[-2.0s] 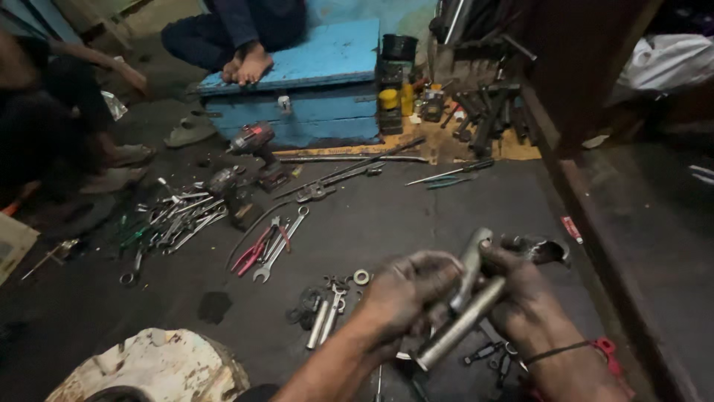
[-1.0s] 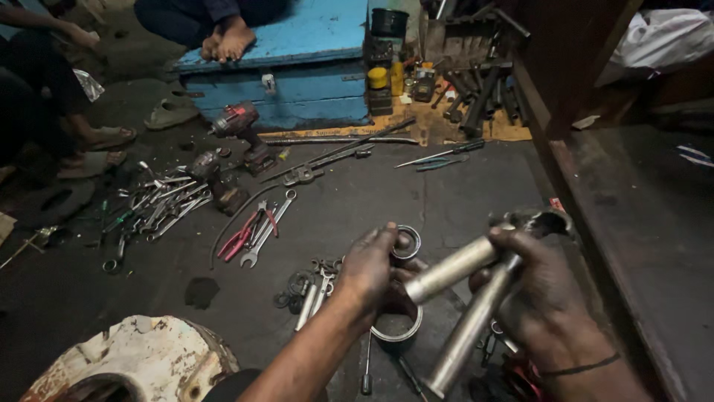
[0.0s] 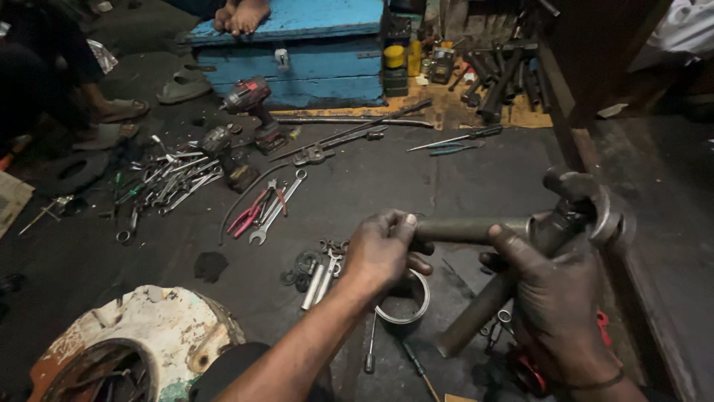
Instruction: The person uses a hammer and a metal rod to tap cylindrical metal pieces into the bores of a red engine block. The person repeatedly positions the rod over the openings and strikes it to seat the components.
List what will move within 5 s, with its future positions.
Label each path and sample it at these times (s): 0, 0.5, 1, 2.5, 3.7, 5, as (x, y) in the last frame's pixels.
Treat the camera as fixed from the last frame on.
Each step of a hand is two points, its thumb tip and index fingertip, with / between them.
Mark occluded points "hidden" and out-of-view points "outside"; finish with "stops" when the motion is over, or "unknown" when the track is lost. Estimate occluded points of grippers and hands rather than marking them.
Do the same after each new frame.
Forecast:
steel claw hammer: (519, 268) (499, 293) (473, 292) (477, 301) (483, 305) (448, 300)
cylindrical steel rod: (471, 231) (435, 253) (425, 248) (428, 239) (424, 263) (402, 245)
dark ring seal: (414, 231) (388, 222) hidden (402, 210) (400, 227) (380, 209)
left hand: (412, 218)/(419, 228) (401, 207)/(393, 222) (399, 203)/(400, 222) (391, 200)/(400, 199) (397, 213)/(416, 224) (363, 196)/(391, 200)
right hand: (503, 232)/(525, 222) (450, 283)/(461, 231) (438, 271)/(440, 241) (441, 274)/(455, 230) (430, 301)/(449, 245) (405, 279)/(424, 234)

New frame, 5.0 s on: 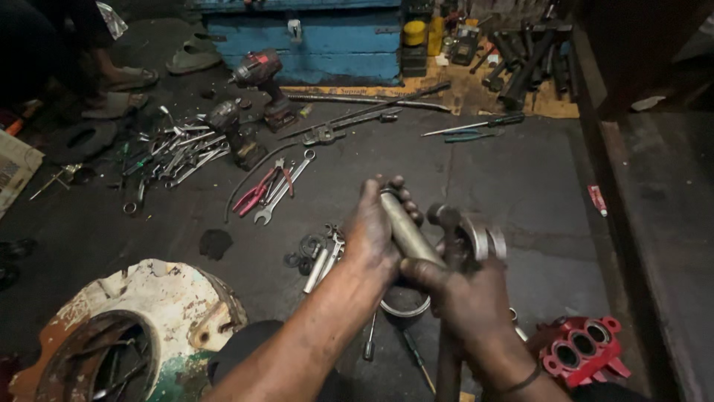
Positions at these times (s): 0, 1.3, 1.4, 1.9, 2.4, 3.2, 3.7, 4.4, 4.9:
steel claw hammer: (455, 296) (453, 292) (449, 289) (491, 278) (475, 282) (509, 333) (492, 318) (492, 314) (496, 307)
cylindrical steel rod: (409, 234) (410, 246) (408, 243) (425, 242) (422, 239) (435, 270) stops
dark ring seal: (388, 194) hidden hidden (402, 195) (420, 230) (438, 266) stops
left hand: (371, 180)/(400, 186) (384, 169)/(403, 194) (397, 178)/(407, 196) (401, 165)/(412, 181) (411, 182)/(413, 195) (455, 288)/(440, 257) (461, 286)/(444, 268) (450, 292)/(444, 272) (458, 283)/(445, 262)
right hand: (411, 272)/(434, 225) (412, 286)/(456, 230) (420, 285)/(446, 254) (415, 271)/(435, 229) (430, 272)/(450, 238) (487, 294)/(498, 287) (463, 278)/(477, 261) (468, 280)/(483, 261) (474, 276)/(488, 257)

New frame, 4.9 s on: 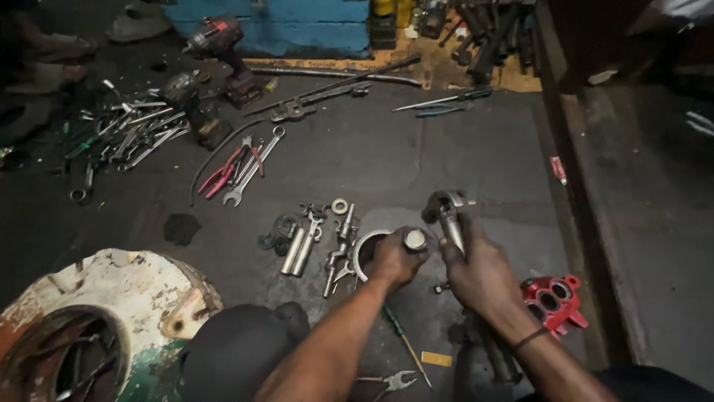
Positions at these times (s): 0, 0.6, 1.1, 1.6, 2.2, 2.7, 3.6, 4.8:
steel claw hammer: (469, 271) (466, 276) (475, 281) (473, 275) (458, 275) (472, 250) (476, 222) (489, 179)
cylindrical steel rod: (413, 243) (415, 236) (416, 239) (416, 243) (421, 247) (414, 232) (373, 183) (339, 202)
dark ring seal: (415, 240) (418, 232) (418, 236) (419, 240) (418, 231) (416, 223) (388, 164) (341, 163)
left hand: (431, 252)/(419, 233) (437, 248)/(424, 230) (439, 252)/(422, 231) (438, 256)/(424, 234) (447, 263)/(433, 244) (442, 238)/(430, 230) (383, 197)/(380, 148) (361, 168)/(343, 167)
right hand: (447, 243)/(460, 225) (444, 262)/(456, 234) (453, 260)/(474, 229) (454, 254)/(467, 233) (444, 258)/(444, 219) (454, 234)/(459, 212) (452, 215)/(464, 197) (461, 168)/(472, 157)

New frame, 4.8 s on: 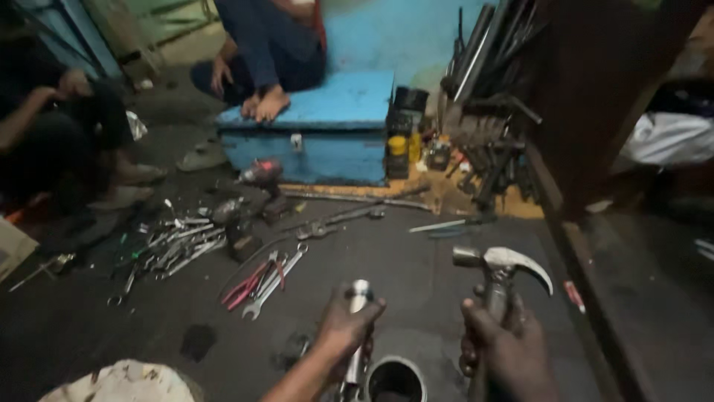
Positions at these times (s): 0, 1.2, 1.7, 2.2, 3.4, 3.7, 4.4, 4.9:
steel claw hammer: (493, 318) (505, 373) (514, 370) (502, 376) (489, 349) (500, 338) (490, 354) (502, 348)
cylindrical steel rod: (357, 329) (388, 354) (390, 332) (403, 335) (414, 315) (412, 310) stops
dark ring seal: (360, 293) (400, 311) (381, 300) (409, 297) (428, 293) (423, 290) (414, 299) (416, 301)
left hand: (378, 299)/(363, 296) (400, 305)/(405, 318) (403, 310)/(394, 313) (406, 295)/(414, 306) (422, 337)/(413, 280) (422, 336)/(407, 283) (420, 328)/(400, 288) (426, 327)/(401, 291)
right hand: (467, 306)/(477, 296) (470, 332)/(479, 336) (470, 333)/(476, 314) (470, 342)/(470, 322) (475, 315)/(491, 315) (488, 301)/(501, 303) (476, 318)/(487, 322) (490, 317)/(503, 310)

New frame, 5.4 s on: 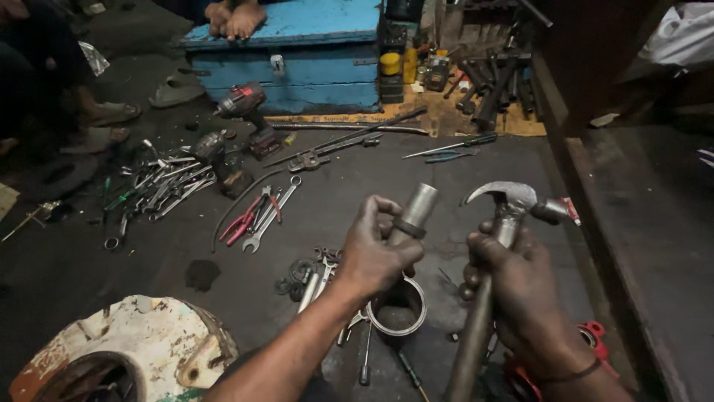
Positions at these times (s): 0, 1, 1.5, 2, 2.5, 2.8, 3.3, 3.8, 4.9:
steel claw hammer: (491, 279) (470, 299) (472, 302) (501, 287) (497, 286) (495, 285) (473, 296) (541, 272) (474, 348)
cylindrical steel rod: (408, 226) (397, 259) (393, 242) (438, 240) (449, 245) (446, 244) (418, 226) (376, 235) (412, 312)
dark ring seal: (408, 228) (395, 236) (389, 241) (436, 239) (448, 245) (429, 245) (385, 203) (382, 190) (424, 298)
left hand: (419, 247)/(395, 211) (399, 213)/(400, 235) (350, 203)/(394, 208) (382, 205)/(439, 222) (399, 233)/(443, 223) (410, 225)/(437, 231) (409, 222)/(412, 204) (358, 194)/(396, 221) (424, 321)/(409, 314)
right hand: (476, 238)/(483, 231) (439, 261)/(442, 273) (443, 265)/(439, 270) (486, 235)/(485, 239) (491, 227)/(487, 229) (487, 228)/(489, 231) (460, 252)/(473, 240) (551, 215)/(536, 211) (463, 372)/(462, 367)

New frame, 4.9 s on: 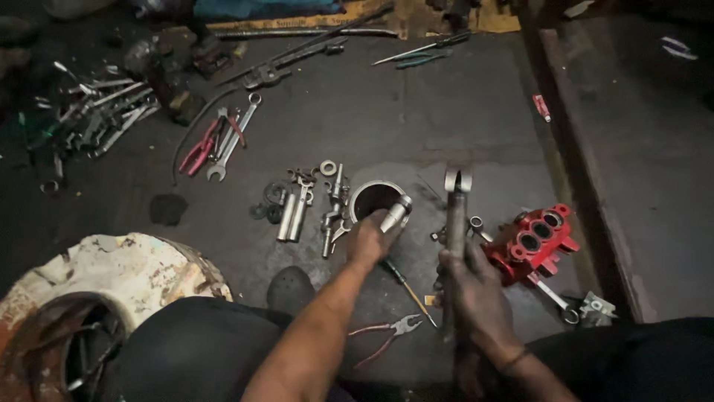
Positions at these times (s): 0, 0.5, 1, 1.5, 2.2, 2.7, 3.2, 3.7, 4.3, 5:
steel claw hammer: (455, 240) (432, 236) (439, 241) (438, 245) (441, 247) (436, 245) (443, 240) (450, 224) (438, 243) (434, 233)
left hand: (404, 225)/(389, 221) (398, 229)/(386, 224) (402, 229)/(389, 222) (404, 232)/(395, 223) (400, 238)/(378, 225) (402, 227)/(390, 224) (402, 228)/(381, 226) (402, 229)/(387, 227) (399, 223)/(386, 223) (382, 218)/(380, 238)
right hand: (446, 262)/(444, 259) (426, 247)/(438, 249) (432, 245)/(444, 249) (430, 248)/(445, 255) (434, 251)/(443, 257) (427, 251)/(445, 251) (432, 247)/(445, 253) (433, 239)/(448, 240) (429, 246)/(444, 257) (430, 241)/(439, 244)

